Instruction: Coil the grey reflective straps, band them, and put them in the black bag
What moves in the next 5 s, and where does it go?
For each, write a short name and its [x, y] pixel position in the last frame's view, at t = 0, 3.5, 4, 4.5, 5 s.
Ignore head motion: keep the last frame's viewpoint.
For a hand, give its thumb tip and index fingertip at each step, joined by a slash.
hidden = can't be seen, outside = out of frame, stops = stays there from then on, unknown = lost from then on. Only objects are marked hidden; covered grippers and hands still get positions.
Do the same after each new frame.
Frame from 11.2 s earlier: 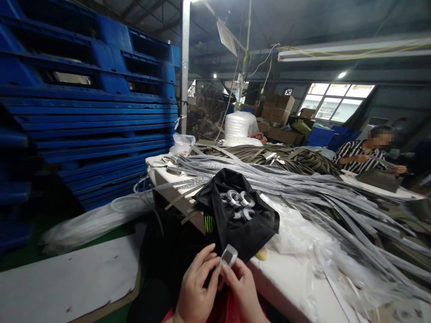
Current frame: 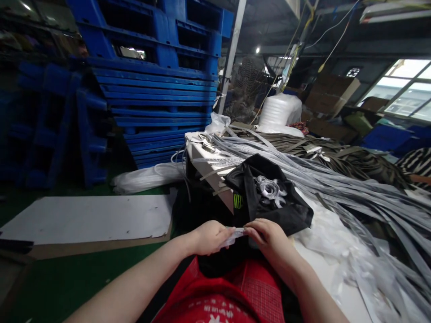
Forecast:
grey reflective strap: [234, 236] [250, 292] [248, 292] [246, 292] [244, 291]
white paper band: hidden [316, 262] [329, 266] [339, 259] [307, 261]
left hand: [237, 227]/[227, 249] [256, 271]/[254, 282] unknown
right hand: [246, 229]/[243, 232] [331, 285]/[326, 285] [341, 285]/[337, 289] [341, 275]/[343, 294] [316, 280]/[316, 272]

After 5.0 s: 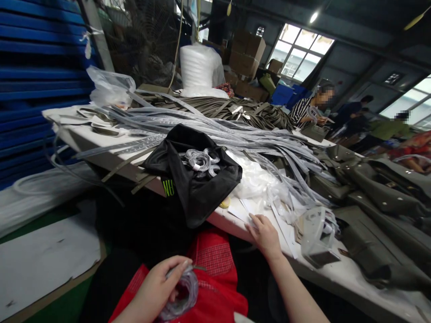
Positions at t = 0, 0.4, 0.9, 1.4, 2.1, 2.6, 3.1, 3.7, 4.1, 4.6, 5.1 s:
grey reflective strap: [181, 292] [183, 288] [186, 289] [180, 263] [170, 231] [155, 223] [163, 234] [173, 235] [169, 257] [174, 296] [179, 299]
white paper band: [241, 213] [240, 210] [248, 209] [237, 209] [183, 247] [170, 239] [169, 242] [157, 220] [170, 252] [180, 254] [185, 260]
left hand: [190, 262]/[193, 267] [191, 258]/[193, 264] [194, 266]/[195, 267] [185, 238]/[186, 238] [168, 218]/[171, 214] [154, 217]/[156, 209] [164, 228]/[167, 220] [162, 229]/[171, 222] [161, 239]/[172, 234] [179, 265]/[181, 267] [182, 279]/[178, 243]
right hand: [248, 224]/[248, 217] [250, 223]/[247, 222] [253, 219]/[251, 220] [243, 219]/[243, 214] [191, 247]/[202, 259] [170, 249]/[179, 254] [169, 243]/[170, 253] [166, 246]/[168, 260] [170, 282]/[170, 260] [178, 259]/[186, 265] [182, 273]/[189, 261]

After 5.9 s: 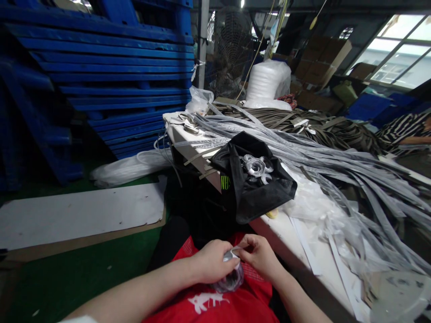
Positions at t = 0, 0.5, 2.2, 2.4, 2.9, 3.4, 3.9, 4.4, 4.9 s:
grey reflective strap: [230, 273] [231, 271] hidden [247, 234] [235, 225] [238, 215] [234, 211] [236, 212] [240, 217]
white paper band: [235, 254] [237, 258] hidden [248, 235] [234, 226] [239, 219] [233, 217] [233, 215] hidden
piece of clear tape: hidden hidden hidden [274, 230] [236, 227] hidden hidden hidden hidden
right hand: [235, 250]/[239, 254] [238, 252]/[240, 255] [341, 286]/[334, 291] [277, 238]/[272, 244] [236, 230]/[240, 243] [232, 222]/[229, 224] [243, 222]/[238, 228] [237, 218]/[230, 222] [236, 219]/[228, 222]

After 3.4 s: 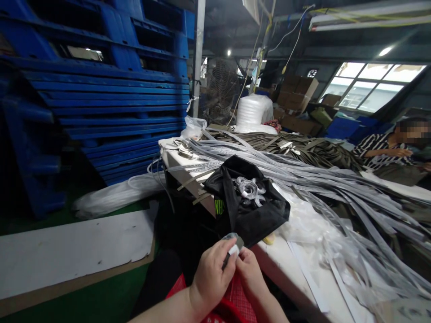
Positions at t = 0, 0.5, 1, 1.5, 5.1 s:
left hand: [233, 254]/[238, 241] [228, 252]/[233, 239] [230, 247]/[234, 236] [228, 246]/[237, 241] unknown
right hand: [228, 253]/[225, 256] [238, 252]/[233, 259] [232, 248]/[225, 252] [232, 249]/[223, 252] unknown

